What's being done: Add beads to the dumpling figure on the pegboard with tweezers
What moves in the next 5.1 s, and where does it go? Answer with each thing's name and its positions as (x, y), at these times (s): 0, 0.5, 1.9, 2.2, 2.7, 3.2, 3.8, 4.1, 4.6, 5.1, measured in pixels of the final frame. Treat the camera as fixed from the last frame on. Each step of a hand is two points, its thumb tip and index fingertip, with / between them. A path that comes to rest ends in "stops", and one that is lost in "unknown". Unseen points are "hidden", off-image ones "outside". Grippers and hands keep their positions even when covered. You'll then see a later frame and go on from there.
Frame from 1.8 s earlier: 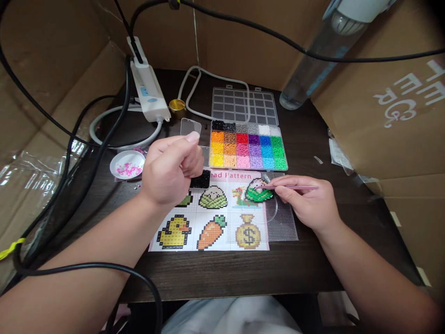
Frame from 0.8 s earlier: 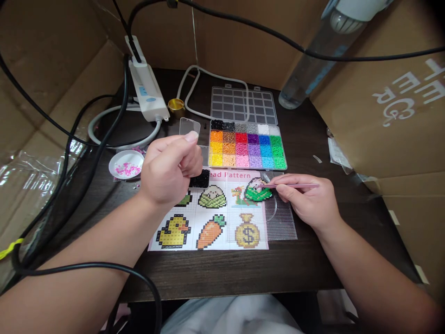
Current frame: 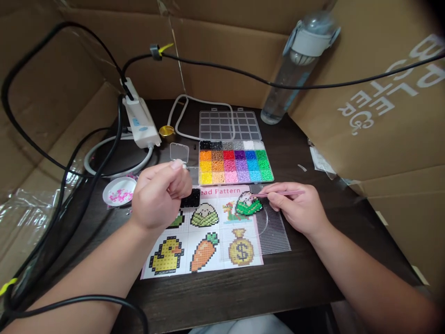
pink tweezers: (277, 194) (278, 194) (278, 196) (279, 197) (290, 181) (292, 172) (292, 173) (302, 175) (307, 177) (308, 176)
left hand: (184, 162)/(167, 193) (185, 163)/(169, 193) (187, 164)/(169, 194) (187, 164)/(167, 195) (185, 164)/(162, 198) (190, 168)/(164, 198) stops
right hand: (266, 194)/(261, 195) (265, 194)/(259, 197) (263, 198)/(258, 200) (265, 199)/(261, 198) (297, 179)/(294, 177) (299, 169)/(294, 177) (296, 172)/(292, 177) (304, 168)/(301, 182) (307, 168)/(305, 177) (316, 161)/(311, 167)

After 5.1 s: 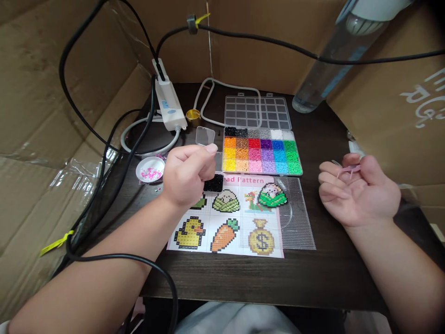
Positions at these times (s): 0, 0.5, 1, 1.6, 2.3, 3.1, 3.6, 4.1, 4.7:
pink tweezers: (349, 170) (343, 174) (348, 178) (341, 176) (329, 174) (321, 187) (314, 195) stops
left hand: (221, 149)/(192, 176) (222, 150)/(193, 178) (222, 152)/(193, 178) (223, 152)/(193, 178) (223, 151)/(193, 177) (226, 152)/(193, 177) (226, 153)/(193, 177) (223, 153)/(196, 179) (227, 152)/(199, 182)
right hand: (362, 152)/(356, 159) (353, 170)/(348, 167) (349, 170)/(352, 175) (349, 170)/(347, 167) (339, 173)/(338, 170) (302, 188)/(303, 187) (291, 196)/(290, 195) stops

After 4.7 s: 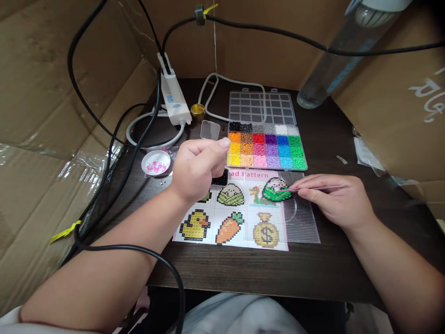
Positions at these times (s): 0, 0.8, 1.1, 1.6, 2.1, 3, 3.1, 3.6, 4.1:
pink tweezers: (318, 188) (321, 184) (319, 184) (322, 172) (334, 145) (325, 139) stops
left hand: (234, 141)/(205, 172) (239, 141)/(202, 168) (238, 142)/(203, 169) (216, 128)/(189, 163) (210, 126)/(190, 160) (213, 131)/(191, 163) (212, 131)/(190, 163) (212, 133)/(190, 161) (215, 135)/(193, 162)
right hand: (295, 190)/(294, 189) (298, 187)/(298, 186) (298, 186)/(296, 187) (312, 173)/(309, 172) (325, 144)/(323, 141) (313, 137)/(310, 137) (313, 138)/(310, 138) (313, 138)/(311, 138) (315, 139)/(314, 138)

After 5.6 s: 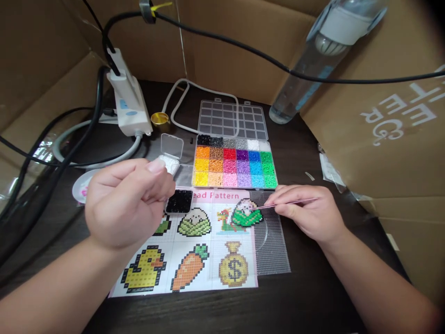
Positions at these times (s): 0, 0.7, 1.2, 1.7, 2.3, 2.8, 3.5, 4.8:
pink tweezers: (289, 202) (284, 206) (282, 206) (284, 206) (282, 205) (282, 206) (299, 185) (356, 211)
left hand: (166, 165)/(137, 201) (167, 166)/(137, 201) (170, 166)/(138, 201) (166, 165)/(138, 201) (164, 165)/(138, 200) (166, 165)/(140, 201) (159, 159)/(133, 200) (162, 160)/(133, 199)
right hand: (272, 206)/(273, 206) (264, 214)/(264, 216) (263, 213)/(265, 214) (264, 213)/(264, 214) (264, 215)/(264, 214) (264, 215)/(265, 214) (310, 183)/(308, 182) (391, 223)/(333, 203)

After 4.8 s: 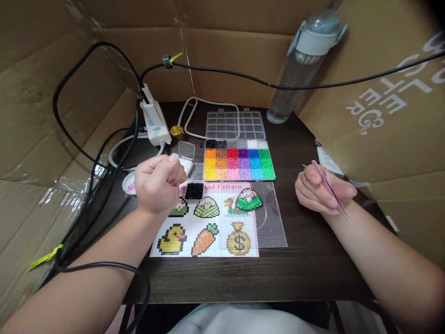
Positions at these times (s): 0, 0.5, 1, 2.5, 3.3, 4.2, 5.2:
pink tweezers: (329, 186) (320, 190) (308, 174) (304, 141) (299, 115) (298, 127) (297, 127)
left hand: (181, 156)/(164, 183) (179, 158)/(164, 185) (180, 161)/(167, 187) (165, 157)/(160, 186) (163, 159)/(159, 187) (163, 165)/(146, 144) (180, 186)/(173, 139)
right hand: (353, 192)/(313, 183) (328, 192)/(309, 185) (306, 172)/(300, 167) (305, 145)/(309, 139) (294, 134)/(291, 118) (295, 143)/(287, 130) (291, 144)/(284, 132)

